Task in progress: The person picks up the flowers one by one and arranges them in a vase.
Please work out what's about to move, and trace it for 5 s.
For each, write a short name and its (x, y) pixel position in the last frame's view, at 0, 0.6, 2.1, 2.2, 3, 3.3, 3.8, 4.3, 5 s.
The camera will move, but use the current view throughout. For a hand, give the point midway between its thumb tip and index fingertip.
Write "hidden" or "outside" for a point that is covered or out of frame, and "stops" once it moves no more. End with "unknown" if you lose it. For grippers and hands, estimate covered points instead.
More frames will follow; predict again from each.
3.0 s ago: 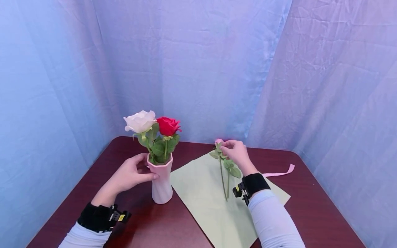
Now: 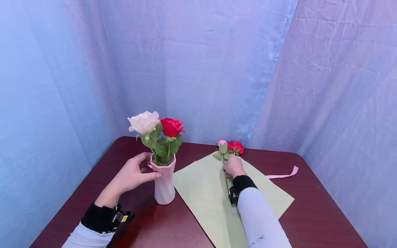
pink rose: (223, 145) (226, 139) (240, 122) (241, 122) (249, 113) (254, 111) (256, 106) (257, 101) (255, 95)
right hand: (227, 168) (225, 162) (226, 146) (226, 145) (231, 139) (231, 136) (230, 131) (228, 126) (223, 120)

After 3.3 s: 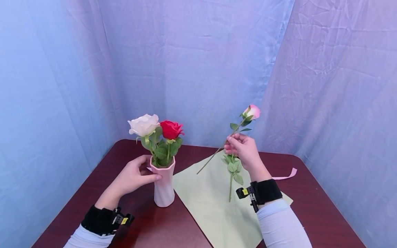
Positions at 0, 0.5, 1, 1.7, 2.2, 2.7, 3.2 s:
pink rose: (251, 114) (253, 108) (254, 103) (252, 98) (245, 96) (235, 94) (225, 97)
right hand: (230, 138) (228, 133) (226, 128) (222, 122) (215, 123) (206, 125) (199, 131)

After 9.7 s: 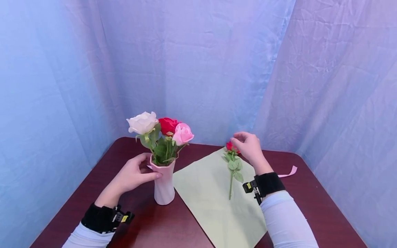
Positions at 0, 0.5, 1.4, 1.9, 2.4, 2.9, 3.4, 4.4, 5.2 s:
red rose: (231, 147) (231, 147) (230, 145) (229, 144) (228, 144) (232, 137) (236, 127) hidden (255, 115)
right hand: (233, 137) (236, 148) (237, 162) (236, 163) (236, 162) (235, 155) (234, 147) (241, 139) (245, 139)

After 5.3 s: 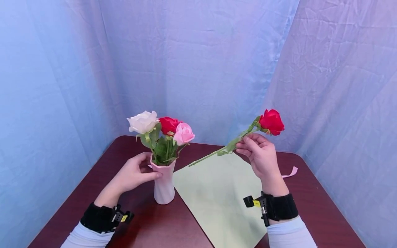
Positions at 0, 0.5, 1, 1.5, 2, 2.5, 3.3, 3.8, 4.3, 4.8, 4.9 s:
red rose: (271, 123) (271, 123) (267, 123) (260, 122) (255, 117) (250, 116) (229, 117) (226, 116) (231, 115) (222, 118) (219, 118)
right hand: (246, 139) (243, 139) (239, 137) (232, 138) (228, 135) (223, 136) (206, 140) (204, 140) (207, 139) (200, 141) (197, 141)

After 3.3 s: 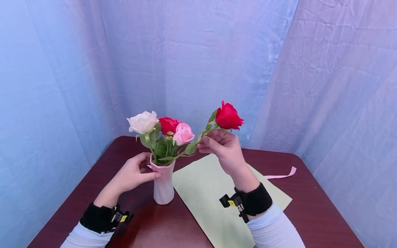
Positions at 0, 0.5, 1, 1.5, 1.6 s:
red rose: (228, 117) (225, 116) (230, 115) (221, 118) (219, 118)
right hand: (205, 140) (203, 140) (207, 139) (200, 141) (197, 141)

